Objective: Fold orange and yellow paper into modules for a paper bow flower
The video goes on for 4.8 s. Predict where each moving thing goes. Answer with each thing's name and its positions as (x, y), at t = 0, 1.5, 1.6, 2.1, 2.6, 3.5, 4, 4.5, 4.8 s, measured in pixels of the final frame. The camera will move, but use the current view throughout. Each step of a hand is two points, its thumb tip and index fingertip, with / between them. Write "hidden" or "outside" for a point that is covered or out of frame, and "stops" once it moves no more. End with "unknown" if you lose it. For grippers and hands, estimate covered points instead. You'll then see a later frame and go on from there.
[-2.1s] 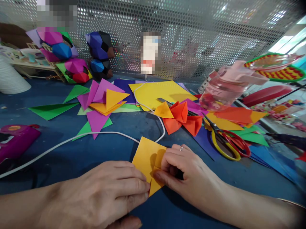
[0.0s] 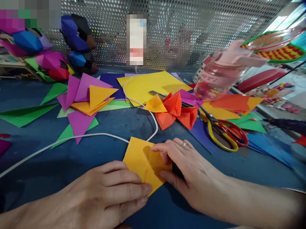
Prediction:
yellow-orange folded paper sheet: (147, 165) (148, 169) (147, 169) (148, 172) (150, 170) (150, 167) (148, 166) stops
left hand: (141, 221)/(155, 204) (107, 174)/(140, 172) (108, 174)/(139, 174) (132, 191)/(145, 193) (138, 175)/(138, 183) (135, 175)/(137, 183) (136, 168)/(138, 159) (139, 170)/(138, 145) (127, 157)/(133, 138)
right hand: (163, 167)/(153, 153) (179, 206)/(163, 194) (178, 211)/(156, 195) (170, 220)/(144, 208) (171, 218)/(144, 208) (165, 216)/(138, 201) (164, 218)/(137, 203) (157, 206)/(136, 203) (157, 208)/(135, 204)

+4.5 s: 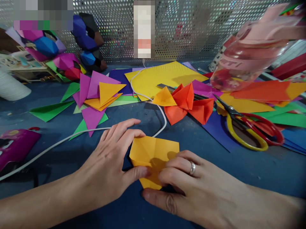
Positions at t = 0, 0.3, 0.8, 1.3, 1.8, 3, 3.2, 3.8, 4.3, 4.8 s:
yellow-orange folded paper sheet: (153, 160) (153, 160) (154, 160) (158, 165) (162, 164) (155, 171) (154, 170) (154, 170) (155, 168) (158, 167)
left hand: (146, 164)/(145, 139) (134, 150)/(140, 133) (124, 162)/(140, 158) (151, 210)/(156, 190) (130, 188)/(153, 188) outside/(162, 214) outside/(162, 218) outside/(162, 213) outside/(170, 206) (165, 201)/(171, 202)
right hand: (163, 201)/(142, 195) (164, 203)/(142, 196) (168, 205)/(142, 195) (191, 147)/(168, 134) (181, 163)/(173, 169) (159, 174)/(173, 178) (161, 174)/(174, 178) (162, 173)/(175, 180) (163, 175)/(176, 181) (165, 173)/(169, 160)

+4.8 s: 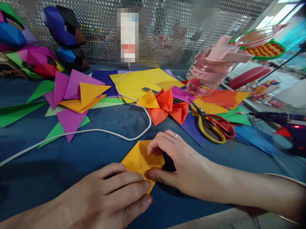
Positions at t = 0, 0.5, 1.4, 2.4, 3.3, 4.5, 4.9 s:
yellow-orange folded paper sheet: (142, 165) (144, 163) (151, 174) (150, 176) (148, 171) (149, 168) (148, 167)
left hand: (148, 196)/(155, 197) (150, 194)/(155, 195) (137, 226)/(143, 206) (140, 204)/(144, 180) (147, 220)/(157, 199) (139, 202)/(157, 202) (142, 207)/(152, 209)
right hand: (149, 170)/(153, 158) (158, 160)/(153, 143) (169, 160)/(152, 167) (169, 185)/(159, 185) (152, 180)/(165, 176) (155, 172)/(155, 154) (159, 167)/(157, 152)

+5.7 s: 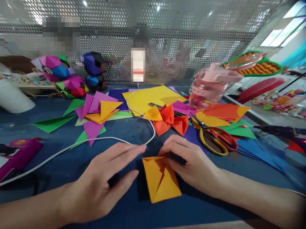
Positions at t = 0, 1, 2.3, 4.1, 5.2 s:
yellow-orange folded paper sheet: (161, 178) (133, 135) (128, 143) (125, 152) (140, 133)
left hand: (129, 170)/(145, 151) (135, 135)/(137, 130) (122, 126)/(126, 129) (123, 131)/(124, 140) (128, 142)/(127, 140)
right hand: (165, 154)/(162, 158) (138, 143)/(141, 127) (139, 149)/(146, 155) (136, 154)/(141, 157) (141, 146)/(140, 141)

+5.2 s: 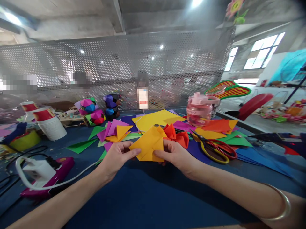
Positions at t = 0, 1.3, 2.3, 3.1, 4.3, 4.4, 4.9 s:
yellow-orange folded paper sheet: (150, 144) (150, 151) (147, 157) (143, 157) (145, 155) (145, 155) (150, 159)
left hand: (143, 150)/(141, 152) (139, 155)/(146, 153) (139, 156)/(144, 156) (148, 156)/(144, 163) (154, 165)/(148, 168) (154, 166)/(146, 171) (151, 169)/(145, 181)
right hand: (152, 153)/(151, 151) (155, 161)/(152, 162) (155, 164)/(146, 151) (147, 162)/(152, 168) (152, 156)/(152, 164) (152, 157)/(151, 164) (152, 156)/(150, 161)

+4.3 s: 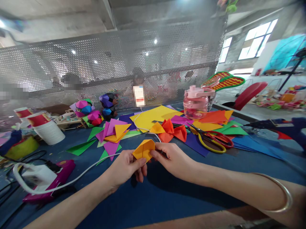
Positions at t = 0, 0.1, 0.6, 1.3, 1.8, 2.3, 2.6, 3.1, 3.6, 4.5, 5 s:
yellow-orange folded paper sheet: (144, 151) (144, 151) (149, 155) (150, 154) (146, 152) (142, 167) (144, 164) (140, 158) (141, 162) (150, 160) (147, 160)
left hand: (153, 160)/(148, 164) (153, 161)/(146, 166) (151, 164)/(146, 176) (148, 163)/(144, 180) (149, 159)/(146, 172) (135, 167)/(149, 158) (144, 157)/(146, 154) (147, 155)/(145, 154) (149, 162)/(147, 157) (146, 158)/(150, 151) (147, 160)/(148, 167)
right hand: (152, 152)/(151, 159) (151, 153)/(151, 160) (151, 152)/(150, 157) (151, 153)/(148, 157) (153, 154)/(156, 159) (155, 164)/(156, 169) (152, 160)/(157, 167) (154, 162)/(146, 162) (154, 163)/(147, 170) (150, 160)/(155, 162) (149, 160)/(152, 161)

